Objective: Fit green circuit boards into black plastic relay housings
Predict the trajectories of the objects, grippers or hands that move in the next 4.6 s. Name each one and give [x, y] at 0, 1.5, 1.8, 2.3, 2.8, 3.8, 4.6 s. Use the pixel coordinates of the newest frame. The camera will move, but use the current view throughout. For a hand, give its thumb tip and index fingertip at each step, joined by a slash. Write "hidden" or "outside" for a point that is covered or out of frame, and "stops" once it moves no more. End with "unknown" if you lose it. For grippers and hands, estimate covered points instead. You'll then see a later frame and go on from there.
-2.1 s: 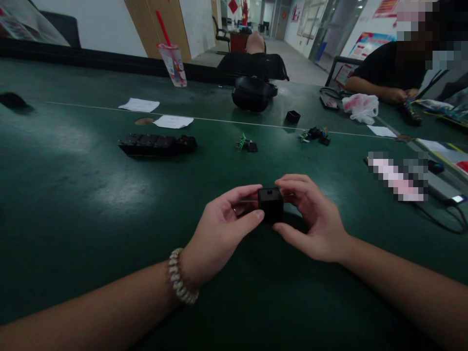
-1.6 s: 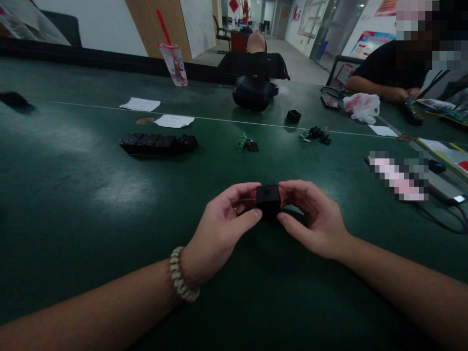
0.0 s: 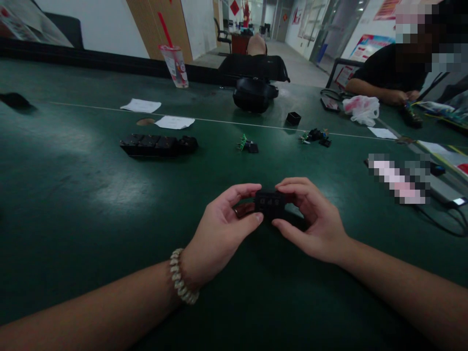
left hand: [270, 214]/[263, 188] [261, 196]/[263, 204] [269, 213]/[268, 195] [279, 215]/[270, 197] [266, 199]/[265, 201] [276, 217]/[271, 195] [274, 221]/[265, 191]
right hand: [276, 221]/[277, 193] [279, 219]/[283, 192] [285, 208]/[285, 196] [279, 215]/[279, 185] [286, 206]/[280, 187] [278, 219]/[279, 184] [276, 224]/[274, 185]

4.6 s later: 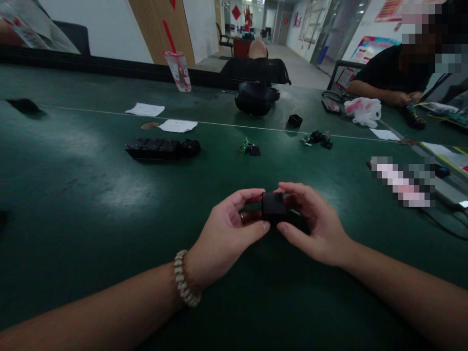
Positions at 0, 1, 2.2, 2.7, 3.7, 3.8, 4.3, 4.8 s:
left hand: [276, 224]/[267, 195] [272, 212]/[268, 195] [270, 215]/[267, 194] [269, 210]/[267, 194] [277, 229]/[266, 196] [276, 229]/[266, 195] [272, 217]/[264, 191] [275, 227]/[269, 199]
right hand: [278, 227]/[277, 188] [282, 221]/[282, 184] [278, 228]/[277, 190] [287, 217]/[277, 203] [280, 224]/[278, 194] [280, 225]/[278, 194] [281, 223]/[278, 194] [276, 233]/[276, 192]

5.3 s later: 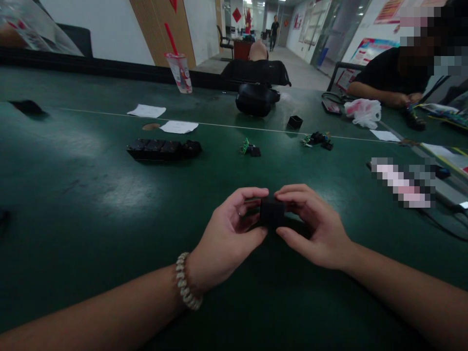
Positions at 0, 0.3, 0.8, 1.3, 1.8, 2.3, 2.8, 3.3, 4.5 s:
left hand: [274, 230]/[268, 196] [275, 231]/[268, 196] [276, 220]/[266, 196] [271, 218]/[265, 196] [270, 216]/[262, 194] [263, 204]/[264, 194] [268, 212]/[265, 196] [272, 220]/[266, 197] [271, 219]/[263, 200]
right hand: [278, 231]/[276, 203] [280, 230]/[278, 201] [277, 225]/[281, 198] [276, 228]/[281, 192] [278, 225]/[276, 194] [284, 223]/[280, 199] [281, 227]/[278, 202] [281, 224]/[276, 203] [277, 225]/[273, 199]

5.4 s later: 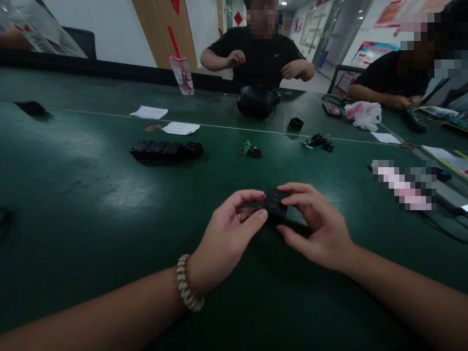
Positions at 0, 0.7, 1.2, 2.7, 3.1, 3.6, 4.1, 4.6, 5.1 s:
black plastic relay housing: [276, 205] [273, 214] [273, 217] [278, 211] [278, 209] [279, 210] [272, 212] [272, 216] [280, 213]
left hand: [269, 211]/[265, 196] [265, 201]/[268, 196] [273, 222]/[268, 202] [274, 217]/[270, 199] [275, 221]/[271, 198] [273, 217]/[269, 196] [270, 214]/[266, 193] [274, 227]/[267, 194] [274, 217]/[270, 198]
right hand: [281, 227]/[281, 204] [288, 226]/[277, 208] [278, 238]/[276, 199] [279, 230]/[284, 191] [281, 228]/[283, 204] [287, 223]/[279, 199] [286, 226]/[272, 208] [272, 239]/[274, 202] [278, 228]/[277, 196]

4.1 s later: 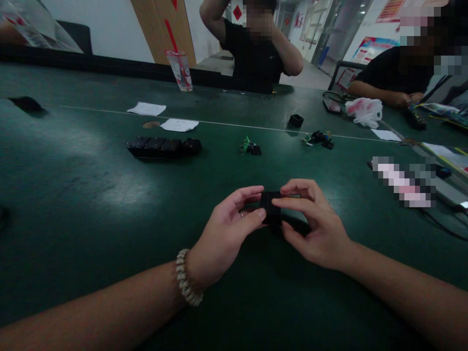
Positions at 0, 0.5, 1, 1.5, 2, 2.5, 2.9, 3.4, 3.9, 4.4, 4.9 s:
black plastic relay housing: [271, 208] [271, 212] [280, 210] [274, 210] [273, 208] [272, 209] [272, 211] [269, 208] [273, 209] [278, 210] [285, 207]
left hand: [269, 210]/[265, 189] [274, 223]/[266, 190] [273, 213]/[270, 194] [272, 214]/[273, 195] [268, 214]/[268, 192] [267, 207]/[268, 196] [271, 213]/[270, 196] [271, 218]/[270, 194] [271, 213]/[269, 193] [273, 208]/[268, 193] [270, 204]/[271, 201]
right hand: [285, 222]/[271, 204] [272, 235]/[273, 198] [277, 224]/[277, 191] [282, 224]/[281, 192] [277, 224]/[277, 193] [281, 220]/[272, 219] [285, 220]/[277, 213] [275, 230]/[275, 197] [279, 222]/[281, 195] [277, 229]/[278, 199] [282, 215]/[283, 193]

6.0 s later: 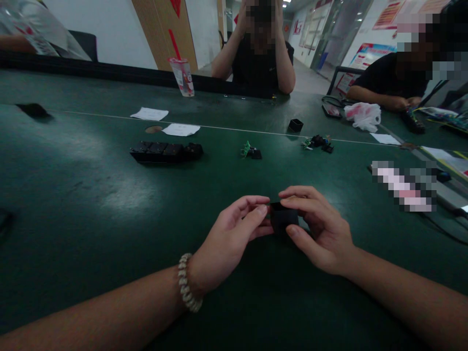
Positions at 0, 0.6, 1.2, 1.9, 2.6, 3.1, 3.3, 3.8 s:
black plastic relay housing: [284, 216] [271, 215] [272, 212] [276, 209] [277, 210] [278, 212] [276, 210] [273, 211]
left hand: [269, 207]/[270, 204] [273, 215]/[268, 200] [269, 209]/[268, 202] [264, 203]/[269, 196] [273, 220]/[267, 200] [270, 212]/[268, 198] [265, 206]/[265, 197] [271, 214]/[267, 196]
right hand: [289, 229]/[280, 206] [276, 237]/[276, 200] [278, 229]/[275, 200] [288, 219]/[282, 195] [287, 216]/[279, 199] [289, 219]/[282, 200] [283, 227]/[282, 200] [281, 223]/[280, 198]

